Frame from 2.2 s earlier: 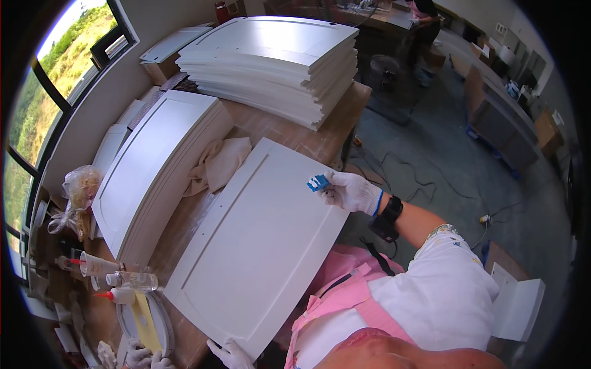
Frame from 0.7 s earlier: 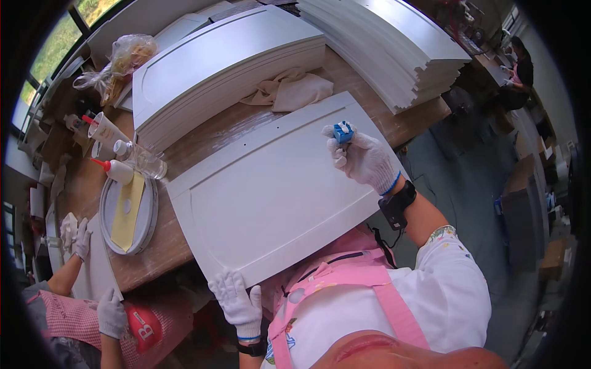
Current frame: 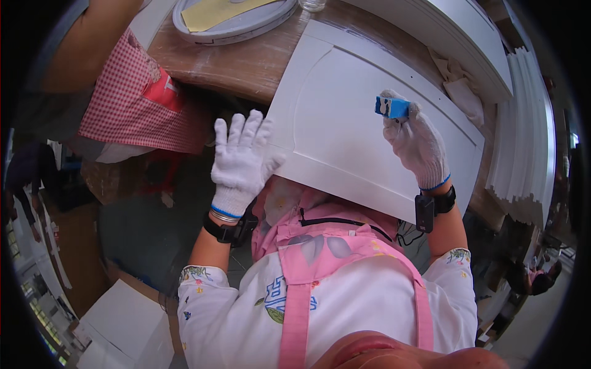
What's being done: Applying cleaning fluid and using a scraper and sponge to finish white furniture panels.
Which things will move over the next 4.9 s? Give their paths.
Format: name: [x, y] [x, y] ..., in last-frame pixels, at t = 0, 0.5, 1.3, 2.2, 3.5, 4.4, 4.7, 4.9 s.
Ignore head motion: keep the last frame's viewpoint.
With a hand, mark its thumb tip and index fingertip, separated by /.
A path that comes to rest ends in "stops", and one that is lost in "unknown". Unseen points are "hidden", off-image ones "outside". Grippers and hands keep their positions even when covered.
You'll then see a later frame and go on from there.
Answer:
small blue block: [392, 108] [362, 110] [374, 76] [415, 17] [333, 100] [335, 95] stops
left hand: [276, 159]/[258, 127] [258, 144]/[271, 148] [288, 96]/[296, 108] [271, 97]/[279, 106] [291, 93]/[298, 110] stops
right hand: [412, 102]/[385, 95] [382, 97]/[360, 97] [388, 68]/[369, 69] [438, 21]/[429, 24] [342, 118]/[330, 87] [344, 111]/[332, 84] stops

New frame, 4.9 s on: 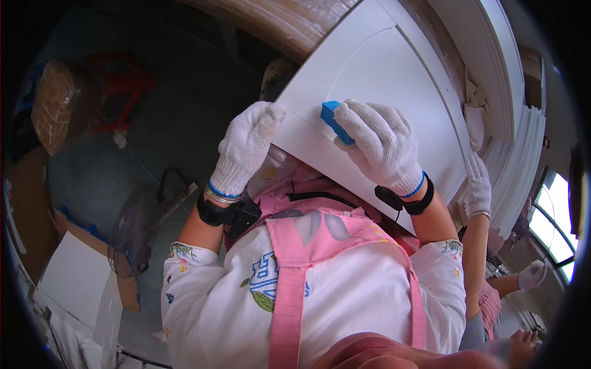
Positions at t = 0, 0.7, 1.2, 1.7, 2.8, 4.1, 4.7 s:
small blue block: [337, 122] [342, 105] [353, 93] [346, 102] [351, 88] [373, 59] [382, 50]
right hand: [345, 137]/[339, 108] [348, 123]/[345, 92] [356, 111]/[356, 79] [352, 117]/[349, 85] [356, 102]/[357, 69] [375, 69]/[377, 40] [382, 59]/[385, 33]

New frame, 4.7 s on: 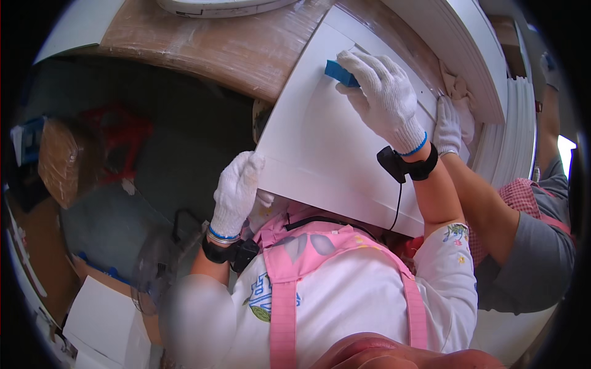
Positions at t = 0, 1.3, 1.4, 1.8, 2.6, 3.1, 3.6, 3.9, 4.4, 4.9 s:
small blue block: [342, 74] [354, 64] [338, 76] [354, 62] [362, 53] [386, 53] [367, 49] [371, 50] [367, 47] outside
right hand: [344, 82]/[340, 57] [352, 77]/[351, 51] [344, 87]/[342, 59] [356, 70]/[356, 45] [362, 61]/[365, 38] [383, 60]/[388, 38] [367, 57]/[368, 35] [368, 58]/[370, 35] [363, 53]/[367, 30] [311, 13]/outside

